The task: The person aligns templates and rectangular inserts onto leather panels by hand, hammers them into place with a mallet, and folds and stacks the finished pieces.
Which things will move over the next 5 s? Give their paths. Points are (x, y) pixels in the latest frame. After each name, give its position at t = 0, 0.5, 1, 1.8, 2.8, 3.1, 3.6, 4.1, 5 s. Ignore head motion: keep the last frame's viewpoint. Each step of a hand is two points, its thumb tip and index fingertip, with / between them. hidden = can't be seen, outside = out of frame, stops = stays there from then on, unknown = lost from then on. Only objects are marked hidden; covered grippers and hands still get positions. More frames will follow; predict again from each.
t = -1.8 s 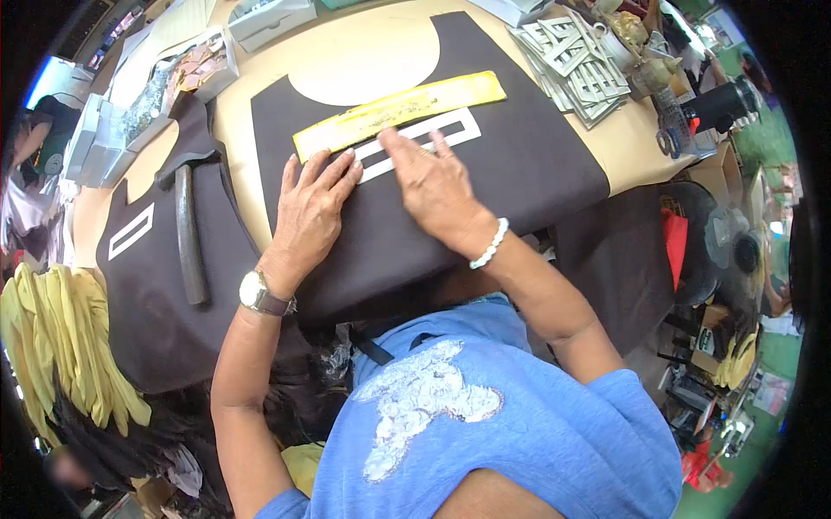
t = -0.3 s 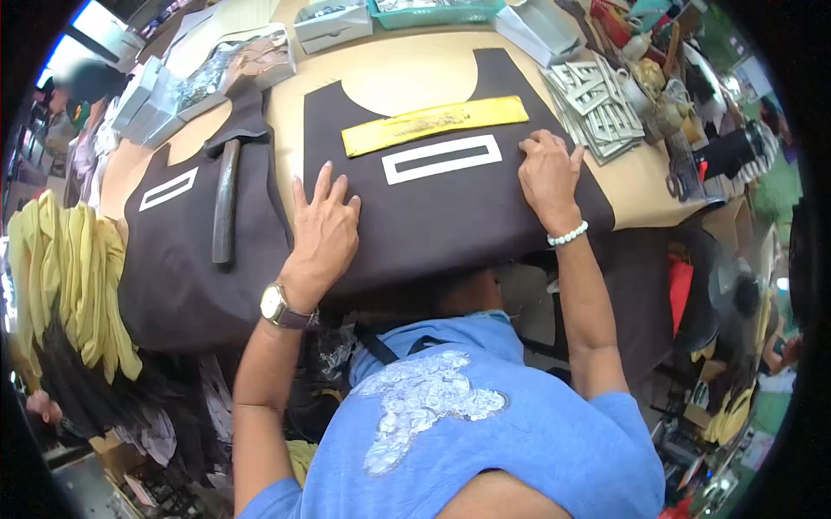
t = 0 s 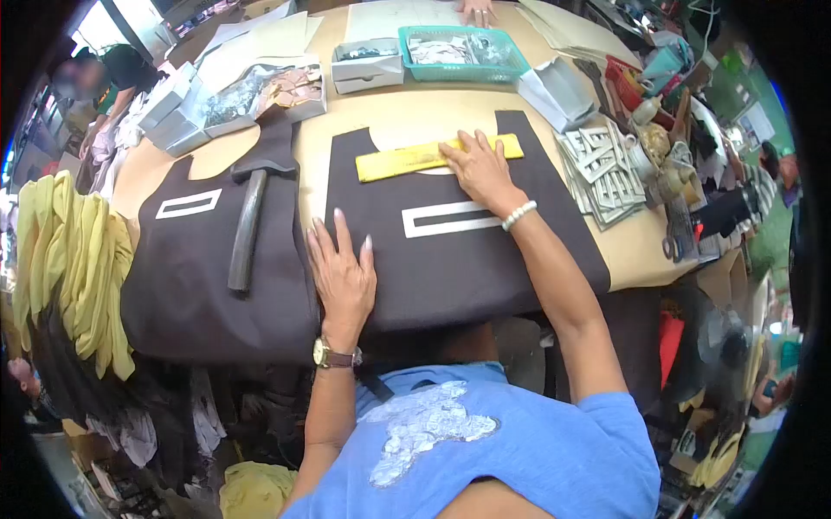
dark brown leather panel: (457, 236) (455, 247) (221, 403) (207, 296) (215, 271) (208, 267) (219, 265) (217, 266) (235, 268)
yellow template strip: (439, 154) (441, 118) stops
dark hammer: (251, 214) (251, 214) hidden hidden hidden hidden hidden (303, 152) (249, 218)
left hand: (367, 245)/(336, 214) (369, 251)/(354, 228) (115, 434)/(87, 406) (110, 229)/(108, 210) (174, 214)/(160, 206) (196, 195)/(178, 177) (221, 200)/(207, 186) (230, 204)/(208, 183) (215, 200)/(210, 185)
right hand: (451, 164)/(448, 147) (546, 194)/(558, 184) (428, 148)/(402, 73) (246, 173)/(261, 132) (262, 155)/(278, 111) (260, 153)/(280, 113) (285, 203)/(279, 201) (292, 187)/(278, 180) (253, 231)/(232, 215)

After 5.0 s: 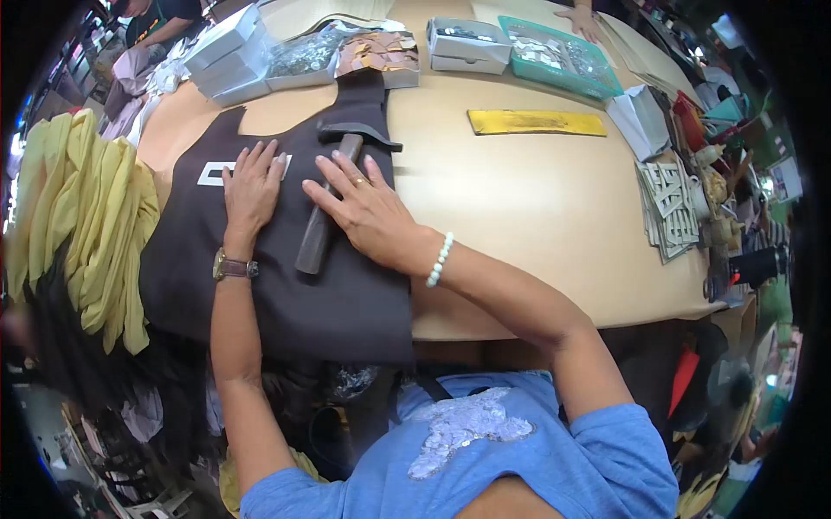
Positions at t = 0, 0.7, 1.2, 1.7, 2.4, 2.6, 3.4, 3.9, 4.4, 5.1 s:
dark brown leather panel: (643, 370) (643, 370) (643, 370) (643, 370) (643, 370) (643, 390) (643, 383) (639, 385) (639, 384) (707, 325)
left hand: (280, 162)/(272, 143) (364, 113)/(355, 113) (413, 144)/(414, 108) (512, 259)/(518, 213) (526, 281)/(524, 249) (527, 281)/(526, 249) unknown
right hand: (337, 208)/(313, 184) (616, 331)/(634, 312) (639, 338)/(656, 337) (637, 331)/(646, 325) (638, 328)/(646, 323) (646, 330)/(649, 327) (660, 331)/(657, 337) (652, 334)/(652, 334) (661, 329)/(657, 340) (765, 321)/(762, 298)

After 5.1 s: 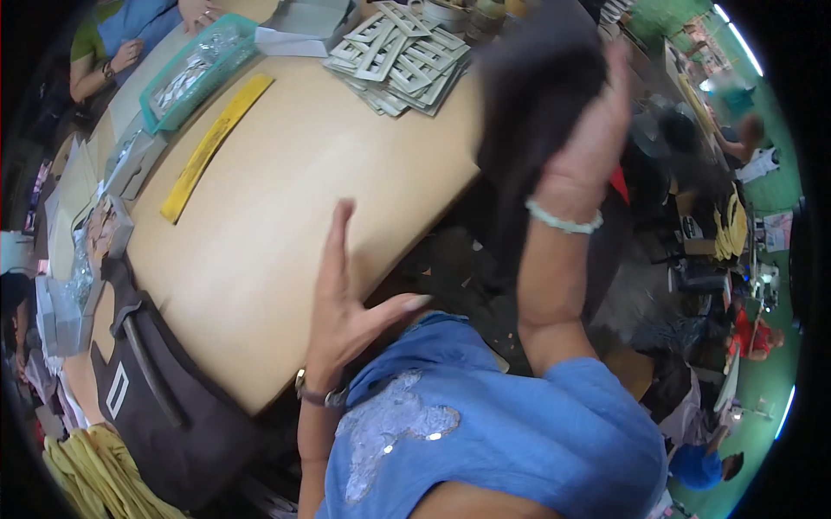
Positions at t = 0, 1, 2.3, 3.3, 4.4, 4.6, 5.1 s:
yellow template strip: (213, 141) (213, 141) (213, 141) (177, 154) (257, 236) stops
dark brown leather panel: (532, 130) (236, 279) (285, 264) (270, 279) (301, 267) stops
left hand: (421, 299)/(343, 202) (201, 362)/(168, 349) (359, 318)/(289, 268) (355, 328)/(300, 285) (250, 305)/(197, 306) (251, 311)/(197, 313) (238, 307)/(189, 301)
right hand: (614, 46)/(576, 23) (334, 211)/(335, 158) (349, 211)/(355, 148) (182, 134)/(186, 125) (339, 181)/(340, 140) (347, 173)/(352, 134) (362, 131)/(354, 119)

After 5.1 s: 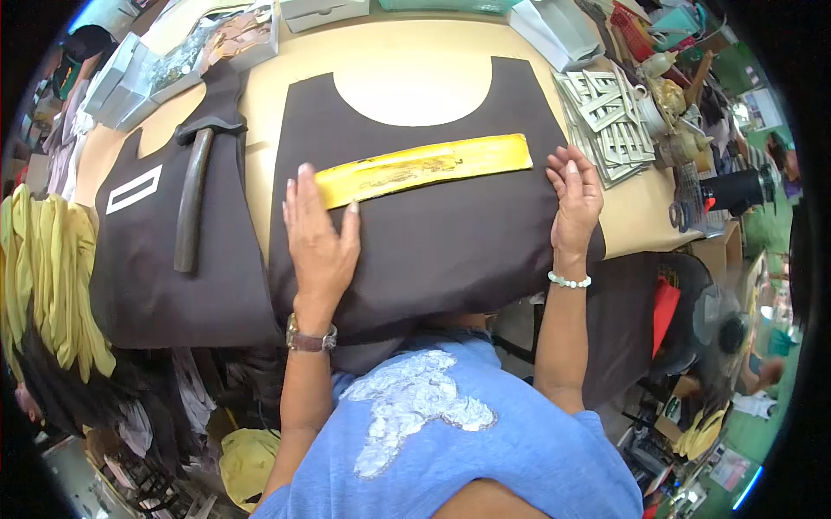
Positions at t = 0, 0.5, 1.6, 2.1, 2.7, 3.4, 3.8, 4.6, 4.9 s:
yellow template strip: (423, 165) (419, 166) (426, 145) (427, 145) (427, 145) (425, 147) stops
left hand: (349, 207)/(306, 165) (327, 217)/(290, 179) (342, 212)/(329, 174) stops
right hand: (568, 162)/(565, 146) (547, 168)/(553, 147) (542, 168)/(545, 151) (534, 167)/(536, 156) (532, 169)/(535, 155) stops

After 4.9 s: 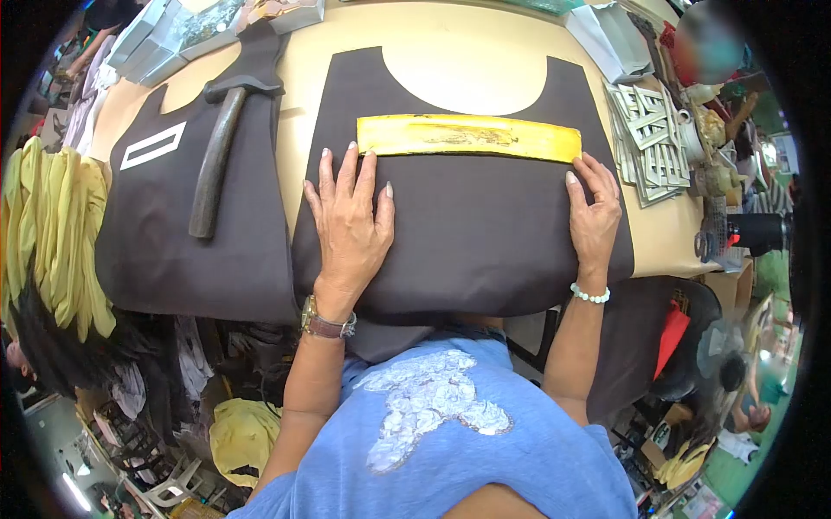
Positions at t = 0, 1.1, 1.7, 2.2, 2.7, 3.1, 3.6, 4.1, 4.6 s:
yellow template strip: (470, 134) (475, 133) (474, 135) (473, 135) (470, 135) (479, 133) (501, 138) (492, 133) (464, 132)
white rectangular frame insert: hidden hidden hidden hidden hidden hidden (679, 129) (683, 84) (488, 172)
left hand: (383, 191)/(370, 153) (384, 189)/(370, 152) (383, 190)/(370, 153) (385, 184)/(375, 149) (413, 156)/(410, 143) (425, 146)/(446, 134) (413, 125)/(446, 131) (413, 126)/(443, 129) (409, 126)/(436, 126)
right hand: (571, 176)/(578, 159) (570, 177)/(578, 162) (569, 178)/(578, 161) (569, 175)/(576, 163) (553, 160)/(565, 144) (552, 173)/(566, 151) (682, 140)/(686, 137) (708, 124)/(711, 112) (549, 167)/(562, 143)

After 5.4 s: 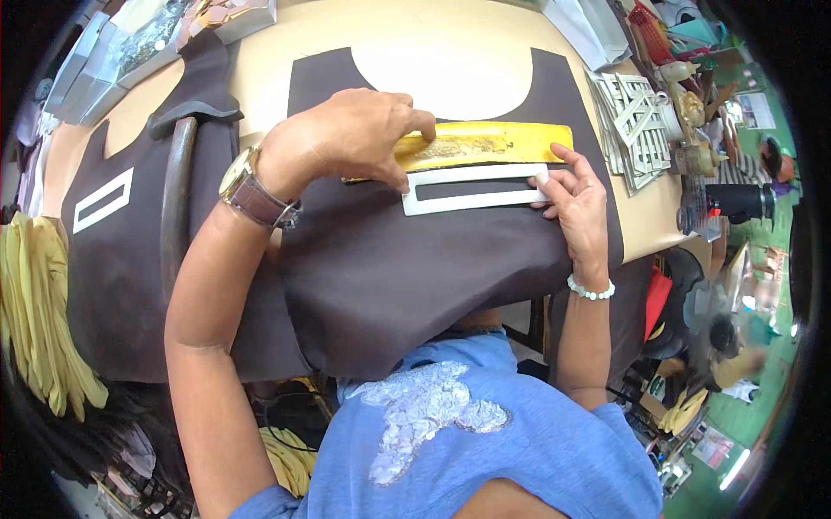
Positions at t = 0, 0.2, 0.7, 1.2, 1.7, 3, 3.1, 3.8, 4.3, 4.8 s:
yellow template strip: (460, 145) (465, 144) (473, 142) (478, 141) (486, 141) (459, 143) (458, 143) (463, 131) (465, 137) (475, 140)
left hand: (398, 182)/(421, 134) (399, 182)/(421, 135) (399, 185)/(425, 139) (394, 183)/(423, 137) (396, 181)/(426, 138) (372, 227)/(408, 210) (374, 226)/(412, 210) (372, 225)/(413, 213) (367, 224)/(412, 209) (355, 249)/(377, 222)
right hand: (540, 175)/(550, 150) (539, 175)/(550, 150) (544, 182)/(562, 157) (543, 183)/(560, 159) (546, 185)/(555, 168) (414, 223)/(399, 174) (432, 216)/(426, 166) (558, 180)/(559, 139) (527, 226)/(529, 182) (563, 214)/(572, 183)

